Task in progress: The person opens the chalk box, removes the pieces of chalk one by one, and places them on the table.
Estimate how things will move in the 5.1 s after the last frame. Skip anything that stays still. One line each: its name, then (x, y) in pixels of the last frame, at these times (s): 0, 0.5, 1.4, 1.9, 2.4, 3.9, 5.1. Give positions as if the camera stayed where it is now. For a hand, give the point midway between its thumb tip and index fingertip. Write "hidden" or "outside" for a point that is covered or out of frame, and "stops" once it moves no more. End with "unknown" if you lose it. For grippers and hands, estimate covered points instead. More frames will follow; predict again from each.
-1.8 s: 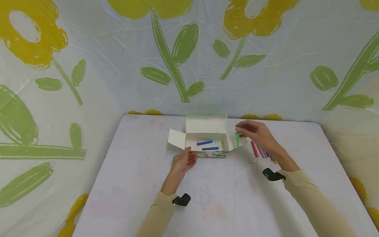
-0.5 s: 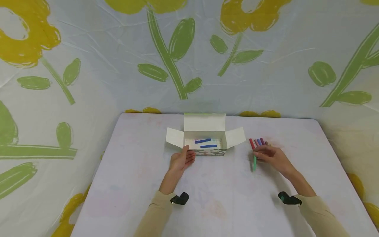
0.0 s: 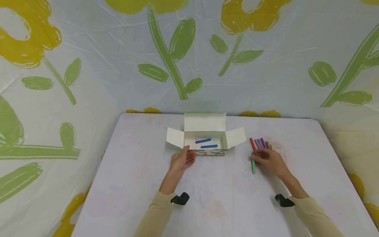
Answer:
blue chalk stick: (209, 146) (209, 146) (209, 146) (209, 146) (209, 146) (206, 144) (235, 134)
right hand: (259, 156) (262, 149) (253, 128) (234, 129) (220, 136) (210, 145) (239, 129)

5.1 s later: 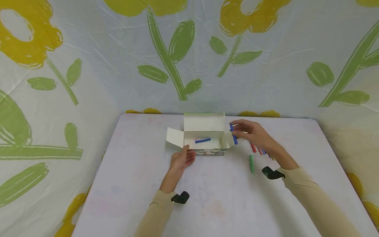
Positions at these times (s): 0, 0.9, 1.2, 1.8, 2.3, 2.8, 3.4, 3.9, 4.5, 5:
blue chalk stick: (234, 134) (259, 147) (261, 154) (258, 165) (255, 163) stops
right hand: (239, 130) (266, 141) (268, 149) (265, 160) (264, 156) (265, 143) (250, 129) (232, 129) (215, 135) (208, 139)

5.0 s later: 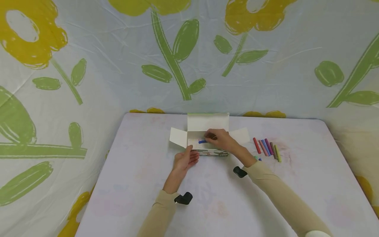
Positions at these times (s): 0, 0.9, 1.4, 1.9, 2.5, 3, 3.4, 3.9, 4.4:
blue chalk stick: (204, 142) (202, 144) (202, 142) (214, 136) (224, 135) (236, 133) (248, 135) (263, 143) (268, 158)
right hand: (212, 139) (208, 143) (208, 143) (218, 138) (229, 130) (244, 127) (257, 129) (271, 138) (277, 152)

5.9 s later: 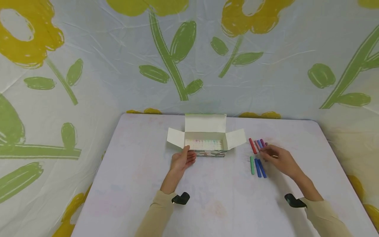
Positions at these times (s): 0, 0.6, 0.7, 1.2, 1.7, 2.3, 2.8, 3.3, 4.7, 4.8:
right hand: (267, 153) (262, 135) (260, 132) (252, 127) (252, 127) (248, 127) (233, 128) (215, 138) (207, 151) (207, 151)

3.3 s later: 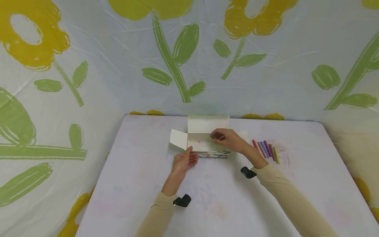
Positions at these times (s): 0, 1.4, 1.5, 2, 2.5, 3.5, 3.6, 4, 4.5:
green chalk stick: hidden hidden hidden (214, 147) (224, 136) (254, 139) (257, 140) (266, 151) (271, 164)
right hand: (218, 139) (210, 153) (210, 153) (213, 142) (227, 130) (260, 131) (263, 132) (273, 142) (277, 156)

